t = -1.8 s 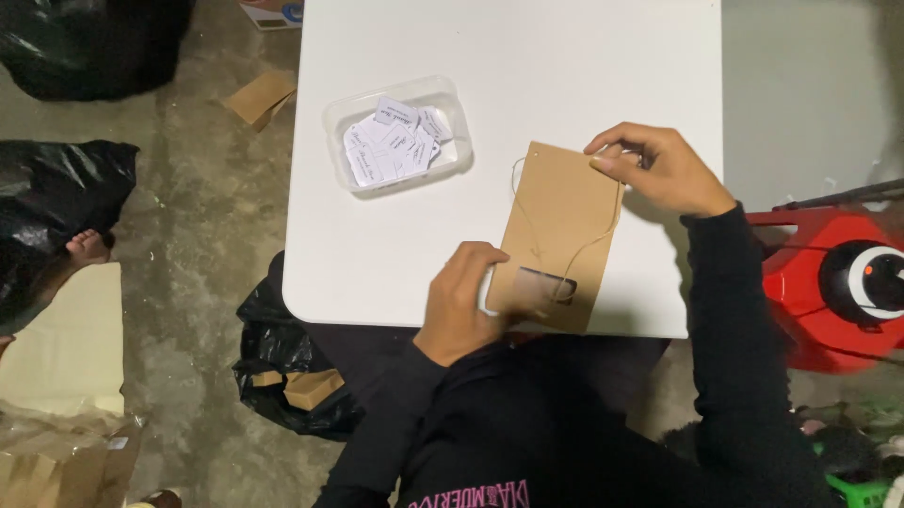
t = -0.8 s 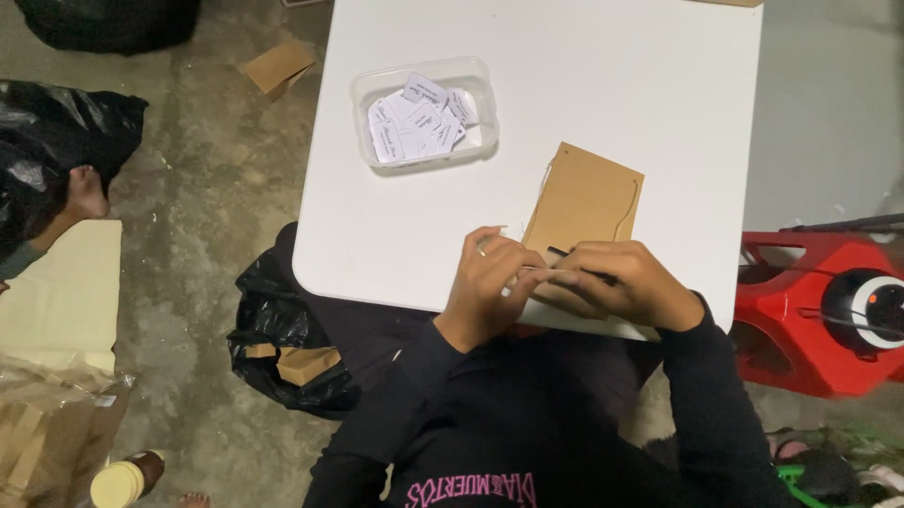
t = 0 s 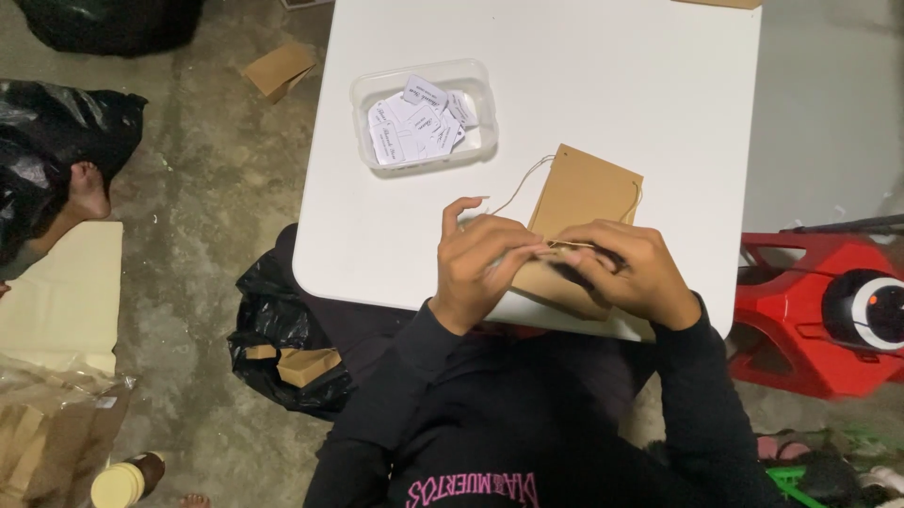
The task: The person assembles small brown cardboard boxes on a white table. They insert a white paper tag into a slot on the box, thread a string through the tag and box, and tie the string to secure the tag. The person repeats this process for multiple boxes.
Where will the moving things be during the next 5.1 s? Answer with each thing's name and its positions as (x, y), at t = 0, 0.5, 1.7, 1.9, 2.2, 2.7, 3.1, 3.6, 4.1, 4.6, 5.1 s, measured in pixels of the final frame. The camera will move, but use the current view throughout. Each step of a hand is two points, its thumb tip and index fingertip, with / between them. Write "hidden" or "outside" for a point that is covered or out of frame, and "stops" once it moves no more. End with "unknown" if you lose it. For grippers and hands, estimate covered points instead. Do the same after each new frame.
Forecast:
white paper tag: hidden hidden hidden hidden hidden (552, 234) (561, 260) (565, 268) (567, 273) (537, 256) (511, 279)
thin twine string: (562, 244) (557, 257) (617, 213) (617, 212) (616, 211) (605, 216) (601, 221) (601, 225) (600, 226) (595, 221) (609, 217)
left hand: (551, 247)/(546, 244) (555, 258)/(550, 251) (450, 116)/(452, 120) (428, 109)/(450, 115) (460, 69)/(456, 77) (556, 221)/(559, 215) (571, 255)/(567, 233) (573, 265)/(572, 243) (575, 270)/(575, 246) (576, 257)/(569, 249) (583, 271)/(570, 268)
right hand: (563, 252)/(554, 234) (549, 265)/(541, 238) (576, 251)/(578, 248) (574, 253)/(576, 250) (573, 250)/(577, 250) (584, 232)/(586, 237) (599, 230)/(593, 246) (595, 248)/(593, 254) (589, 251)/(588, 259) (576, 263)/(580, 240) (563, 272)/(572, 268)

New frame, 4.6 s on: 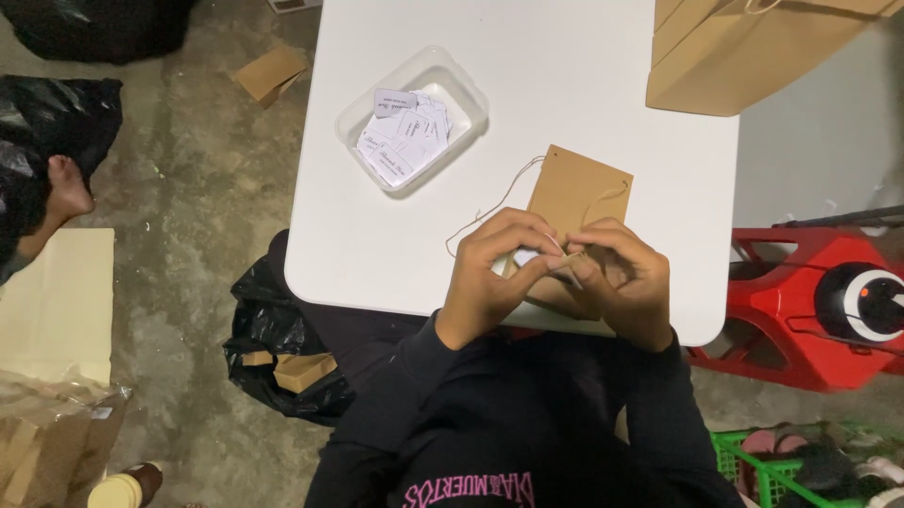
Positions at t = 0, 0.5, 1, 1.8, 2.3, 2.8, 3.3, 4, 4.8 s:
brown cardboard window box: (573, 229) (573, 229) (573, 229) (573, 229) (579, 243) (571, 243) (565, 249) stops
white paper tag: (528, 260) (502, 283) (567, 244) (643, 199) hidden hidden hidden hidden hidden
thin twine string: (585, 223) (598, 219) (579, 235) (589, 208) (605, 182) (587, 156) (677, 192) (686, 211) (687, 204)
left hand: (567, 260)/(559, 251) (573, 274)/(561, 271) (548, 255)/(536, 255) (563, 220)/(553, 218) (603, 180)/(602, 173) (573, 166)/(562, 161) (569, 201)/(549, 191) (563, 199)/(551, 192) (564, 182)/(556, 175)
right hand: (567, 266)/(571, 242) (554, 275)/(563, 270) (610, 207)/(612, 206) (638, 202)/(655, 177) (595, 203)/(597, 155) (600, 148)/(605, 155) (582, 164)/(590, 172) (585, 160)/(594, 168) (578, 160)/(577, 157)

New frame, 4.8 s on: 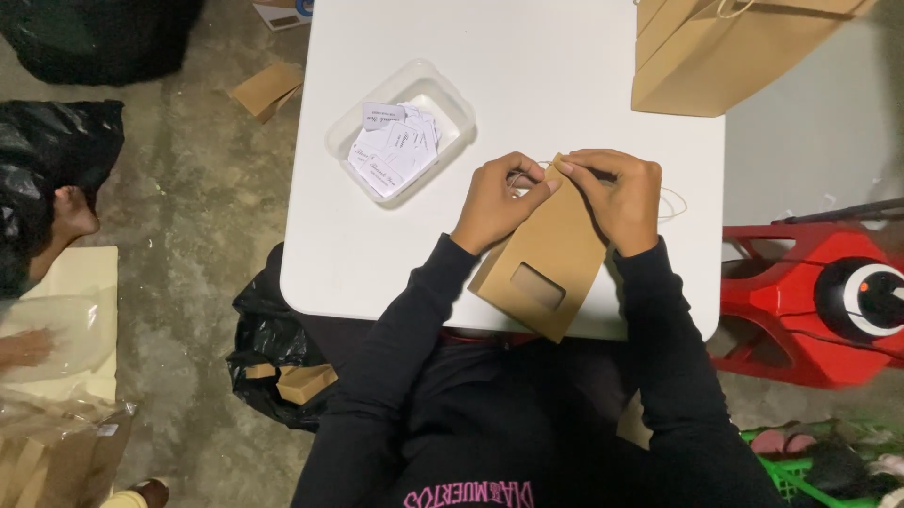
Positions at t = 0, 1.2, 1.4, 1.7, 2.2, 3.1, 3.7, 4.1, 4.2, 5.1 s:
brown cardboard window box: (547, 254) (554, 275) (560, 276) (563, 276) (563, 283) (568, 279) (567, 282) stops
thin twine string: (670, 203) (544, 171) (538, 169) (536, 155) (515, 160) (567, 164) (518, 187) (542, 157) (543, 158) (536, 168)
left hand: (549, 186)/(541, 179) (529, 155)/(532, 162) (524, 146)/(524, 153) (506, 137)/(511, 144) (511, 139)/(513, 144) (548, 187)/(546, 196) (523, 144)/(532, 143) (527, 148)/(526, 141) (534, 153)/(532, 146) (524, 151)/(533, 151)
right hand: (561, 164)/(560, 161) (536, 212)/(548, 179) (547, 218)/(551, 183) (545, 212)/(551, 186) (520, 180)/(516, 164) (568, 133)/(553, 158) (519, 217)/(534, 236) (554, 172)/(544, 198) (550, 175)/(543, 201) (534, 181)/(527, 199)

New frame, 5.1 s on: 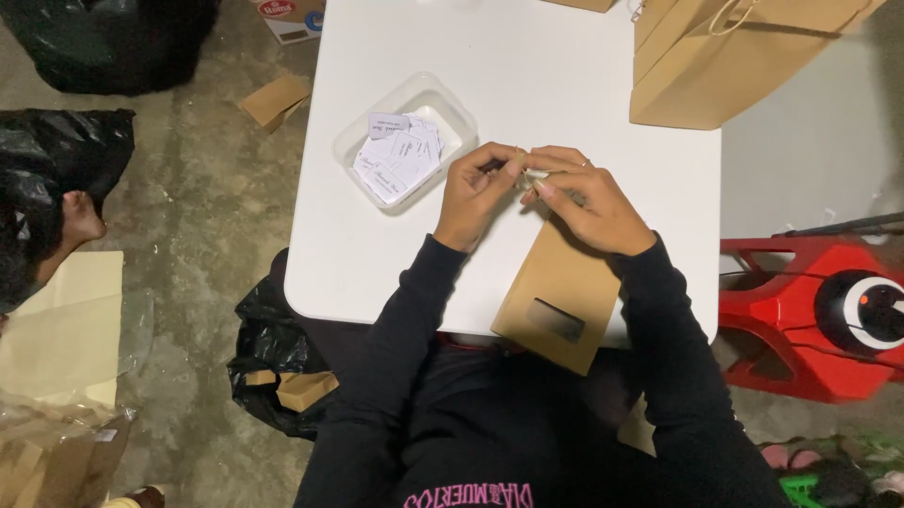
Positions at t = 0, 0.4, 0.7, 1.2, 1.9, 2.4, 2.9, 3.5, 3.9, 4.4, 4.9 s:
brown cardboard window box: (564, 289) (556, 289) (556, 289) (556, 291) (555, 291) (554, 289) (548, 286) (546, 288) (544, 278) (547, 275) (555, 284)
thin twine string: (535, 175) (529, 197) (536, 212) (536, 213) (547, 190) (545, 160) (535, 173) (527, 173) (533, 155) (538, 178) (542, 180)
left hand: (524, 159)/(532, 159) (524, 163)/(532, 163) (548, 187)/(557, 182) (549, 190)/(557, 190) (540, 183)/(549, 190) (515, 152)/(526, 179) (533, 175)/(543, 192) (526, 164)/(531, 191) (500, 148)/(510, 176) (537, 166)/(546, 174) (532, 163)/(541, 197)
right hand: (533, 187)/(527, 206) (540, 191)/(547, 191) (541, 187)/(543, 171) (546, 179)/(548, 181) (554, 185)/(558, 191) (575, 151)/(580, 156) (540, 183)/(539, 185) (534, 180)/(534, 185) (567, 152)/(569, 160) (550, 177)/(549, 184) (551, 164)/(549, 176)

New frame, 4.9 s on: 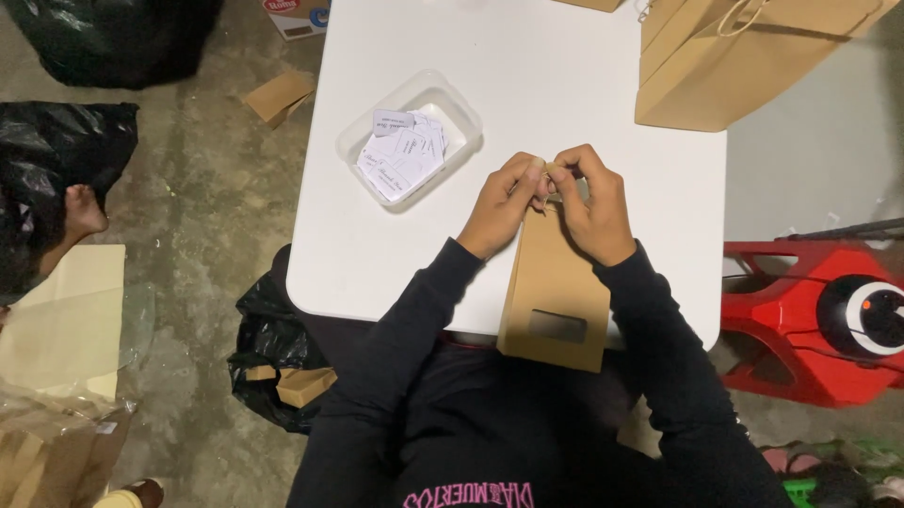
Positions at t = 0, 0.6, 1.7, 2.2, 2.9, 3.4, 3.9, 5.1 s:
brown cardboard window box: (558, 285) (556, 286) (552, 280) (552, 283) (553, 282) (552, 284) (554, 284) (582, 245)
white paper tag: hidden hidden hidden hidden (581, 209) (606, 240) (598, 248) (644, 211)
thin twine string: (547, 181) (543, 189) (549, 184) (544, 185) (539, 175) (537, 165) (520, 164) (618, 141)
left hand: (537, 164)/(545, 198) (541, 184)/(546, 176) (544, 176)/(548, 175) (543, 176)/(545, 172) (506, 152)/(523, 173) (502, 151)/(521, 168) (516, 156)/(519, 145) (562, 199)/(523, 123)
right hand: (557, 165)/(554, 177) (551, 171)/(550, 178) (566, 170)/(564, 167) (551, 175)/(551, 176) (573, 176)/(571, 179) (630, 227)/(626, 243) (571, 215)/(573, 197) (696, 127)/(691, 117)

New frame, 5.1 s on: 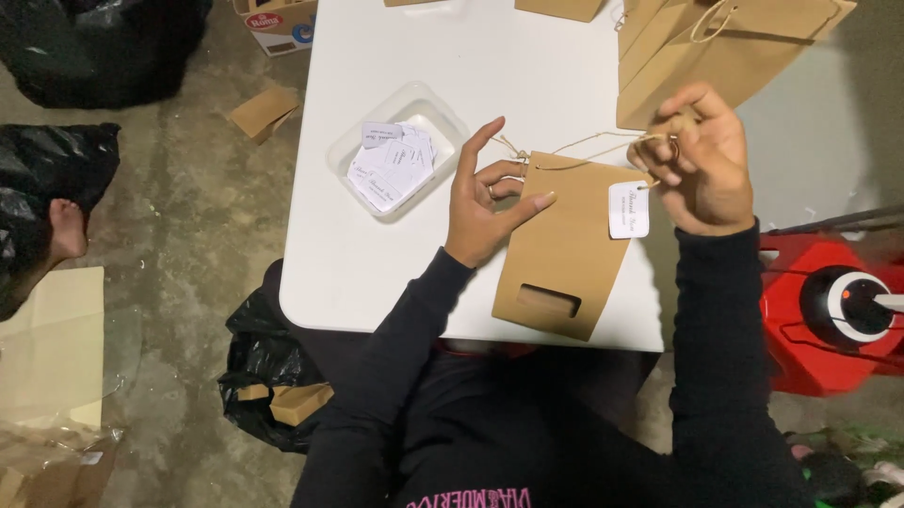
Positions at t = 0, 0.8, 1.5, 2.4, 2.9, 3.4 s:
brown cardboard window box: (571, 246) (567, 258) (580, 247) hidden hidden outside
white paper tag: (629, 210) (636, 234) (643, 247) hidden hidden hidden
thin twine string: (600, 144) (622, 155) (642, 164) hidden hidden hidden
left hand: (549, 201)/(508, 129) (555, 214)/(536, 190) (564, 210)/(546, 198) unknown
right hand: (674, 127)/(668, 118) (696, 119)/(709, 95) (722, 135)/(758, 115) (655, 167)/(681, 136) (516, 214)/(510, 200) (522, 122)/(514, 94)

